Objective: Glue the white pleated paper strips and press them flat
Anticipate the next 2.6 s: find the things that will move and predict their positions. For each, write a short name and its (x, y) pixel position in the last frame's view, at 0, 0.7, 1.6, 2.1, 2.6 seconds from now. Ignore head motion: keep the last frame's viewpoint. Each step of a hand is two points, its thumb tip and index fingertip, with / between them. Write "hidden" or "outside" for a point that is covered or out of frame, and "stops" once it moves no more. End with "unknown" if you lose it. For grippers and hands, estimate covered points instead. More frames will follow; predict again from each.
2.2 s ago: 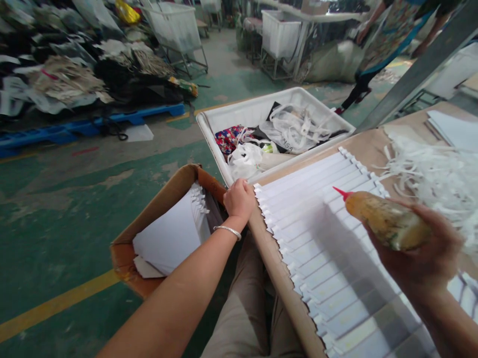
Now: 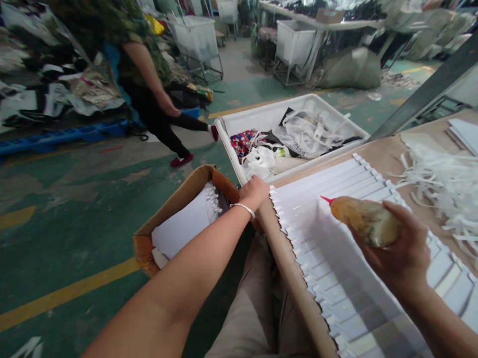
glue bottle with red nozzle: (363, 220) (418, 175) (365, 194) (337, 205) (421, 187)
right hand: (351, 231)/(390, 202) (418, 172)/(446, 173) (367, 190)/(382, 185) (336, 211)/(356, 193) (416, 187)/(443, 182)

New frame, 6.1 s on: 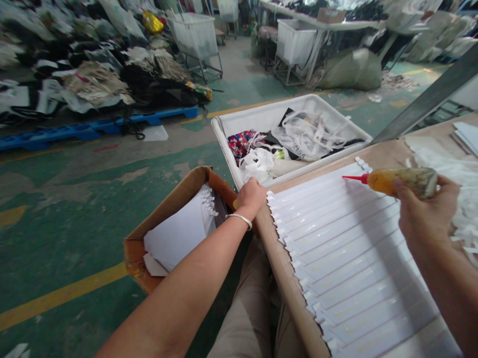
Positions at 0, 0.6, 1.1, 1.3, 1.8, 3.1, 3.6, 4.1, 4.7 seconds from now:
glue bottle with red nozzle: hidden (419, 183) (415, 178) (413, 177) (408, 171) hidden (325, 212) (445, 213) (396, 157)
left hand: (257, 187)/(260, 186) (258, 190)/(261, 191) (256, 196)/(259, 203) (254, 197)/(258, 204) (251, 198)/(257, 203) (254, 198)/(259, 202) (256, 198)/(260, 202) (256, 187)/(262, 190) (423, 163)/(410, 150)

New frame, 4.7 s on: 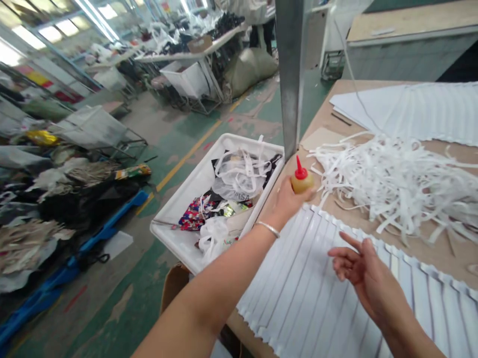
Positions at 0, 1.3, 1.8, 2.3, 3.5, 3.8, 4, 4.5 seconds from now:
glue bottle with red nozzle: (302, 183) (310, 171) stops
left hand: (316, 190)/(305, 179) outside outside outside outside outside outside outside
right hand: (366, 242)/(343, 237) outside outside outside outside outside outside outside

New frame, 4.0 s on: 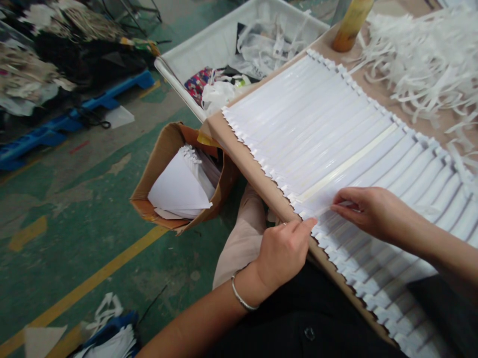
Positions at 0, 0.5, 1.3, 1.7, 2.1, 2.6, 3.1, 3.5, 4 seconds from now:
thin white strip: (332, 208) (356, 193) (363, 179) (360, 179) (369, 174) (366, 173) (364, 173) (361, 170) (361, 170)
left hand: (306, 234)/(317, 221) (305, 233)/(315, 217) (295, 234)/(311, 218) (294, 235)/(310, 217) (291, 236)/(310, 217) (290, 237)/(309, 217) (291, 238)/(309, 218) (300, 230)/(313, 213) (316, 233)/(330, 225)
right hand: (334, 208)/(336, 211) (358, 194)/(360, 196) (384, 160)/(387, 163) (379, 161)/(384, 164) (404, 141)/(408, 144) (401, 142)/(401, 145) (398, 143)/(398, 147) outside outside/(477, 162)

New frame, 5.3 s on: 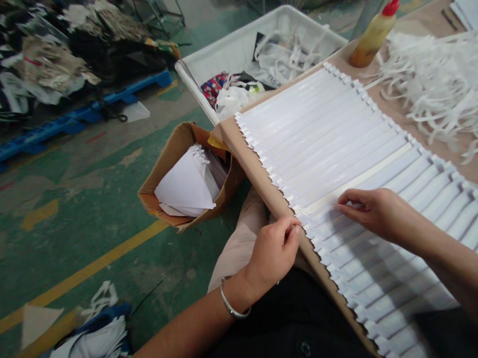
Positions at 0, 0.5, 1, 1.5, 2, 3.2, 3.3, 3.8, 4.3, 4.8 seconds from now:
thin white strip: (336, 206) (337, 201) (360, 186) (360, 187) (363, 183) stops
thin white strip: hidden hidden hidden hidden hidden hidden (470, 161) outside (443, 226) (354, 235)
left hand: (297, 229)/(303, 228) (305, 236)/(316, 217) (299, 237)/(311, 218) (296, 236)/(310, 218) (294, 235)/(309, 219) (297, 228)/(305, 217) (298, 229)/(305, 218) (329, 246)/(341, 243) (427, 263)/(413, 275) (343, 242)/(334, 255)
right hand: (335, 208)/(340, 212) (336, 205)/(342, 210) (387, 174)/(395, 180) (381, 174)/(386, 178) (412, 156)/(417, 158) outside (471, 171)/(470, 171) outside (422, 263)/(413, 283) (355, 241)/(348, 239)

